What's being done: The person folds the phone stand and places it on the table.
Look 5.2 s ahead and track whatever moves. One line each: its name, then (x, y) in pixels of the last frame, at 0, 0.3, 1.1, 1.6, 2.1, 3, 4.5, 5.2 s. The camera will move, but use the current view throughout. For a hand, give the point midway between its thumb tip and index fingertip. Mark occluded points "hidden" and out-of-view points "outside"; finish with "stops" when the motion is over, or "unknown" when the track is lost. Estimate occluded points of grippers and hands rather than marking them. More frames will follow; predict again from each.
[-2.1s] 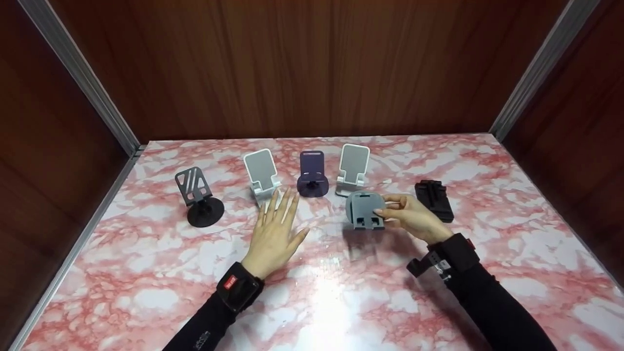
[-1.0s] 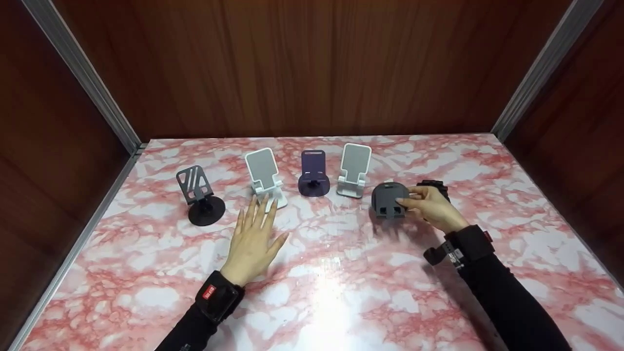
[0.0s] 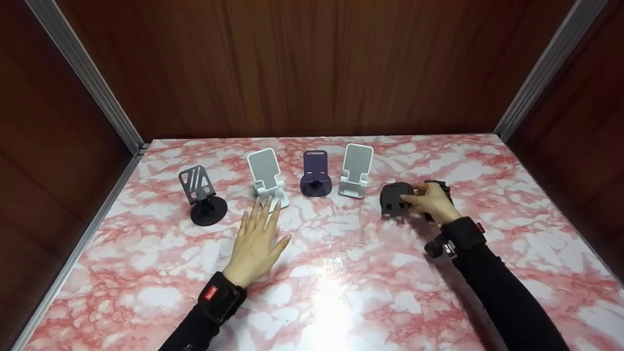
left hand: (289, 217) (291, 217) (293, 219) (291, 219) (295, 214) (339, 192) (354, 158) (350, 163)
right hand: (412, 187) (411, 187) (409, 186) (406, 182) (394, 183) (388, 194) unknown

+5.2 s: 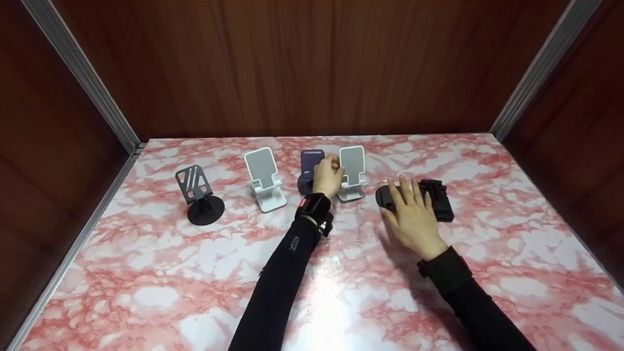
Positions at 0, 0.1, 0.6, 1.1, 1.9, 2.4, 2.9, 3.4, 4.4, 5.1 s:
white folding phone stand: (352, 174) (352, 174) (357, 177) (359, 179) (357, 196) (360, 201) (357, 202) (356, 202) (354, 203) (359, 205)
left hand: (347, 162) (347, 163) (351, 165) (352, 170) (350, 185) (352, 189) (357, 183) (360, 185) (358, 181) (363, 185)

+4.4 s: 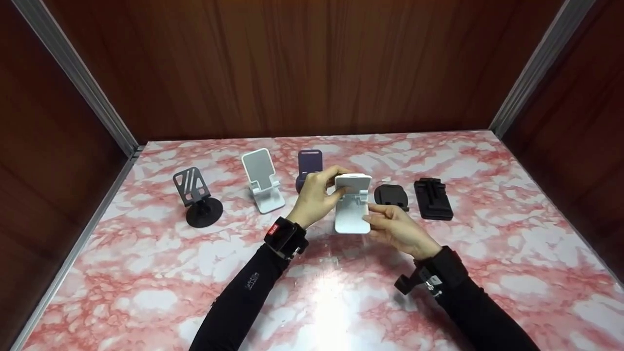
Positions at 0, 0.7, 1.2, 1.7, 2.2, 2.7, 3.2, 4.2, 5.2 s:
left hand: (356, 181) (361, 185) (359, 192) (352, 183) (346, 196) (347, 203) (345, 207) (342, 210) (306, 205)
right hand: (366, 209) (379, 192) (370, 198) (372, 197) (371, 201) (367, 207) (366, 210) (367, 211) (373, 198)

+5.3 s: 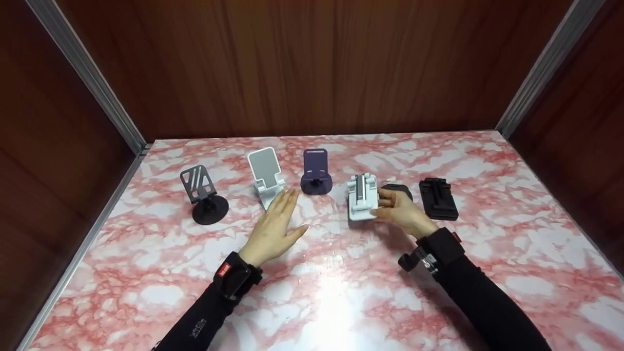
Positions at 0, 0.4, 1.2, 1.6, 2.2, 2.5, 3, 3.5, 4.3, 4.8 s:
left hand: (308, 205) (301, 212) (300, 211) (300, 211) (300, 211) (298, 212) (295, 211) (296, 207) (313, 160) (313, 163)
right hand: (378, 197) (377, 194) (373, 192) (368, 191) (366, 190) (372, 190) (382, 192) (386, 194) stops

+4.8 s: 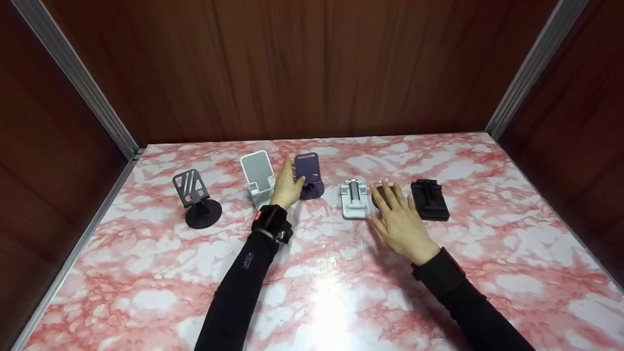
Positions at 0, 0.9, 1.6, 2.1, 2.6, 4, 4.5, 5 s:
purple phone stand with round base: (309, 175) (317, 178) (326, 192) (330, 196) (330, 197) (335, 204) (339, 201) (343, 198)
left hand: (305, 166) (315, 170) (324, 181) (328, 185) (328, 188) (331, 194) stops
right hand: (376, 199) (370, 203) (363, 206) (359, 201) (354, 201) (351, 210) (356, 205) (363, 194)

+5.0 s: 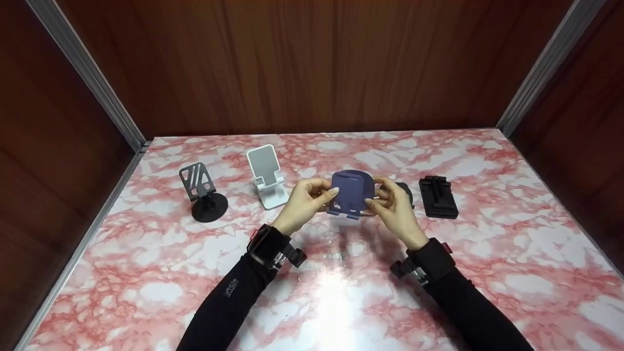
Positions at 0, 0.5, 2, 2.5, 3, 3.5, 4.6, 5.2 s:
purple phone stand with round base: (351, 194) (349, 196) (349, 192) (339, 196) (340, 199) stops

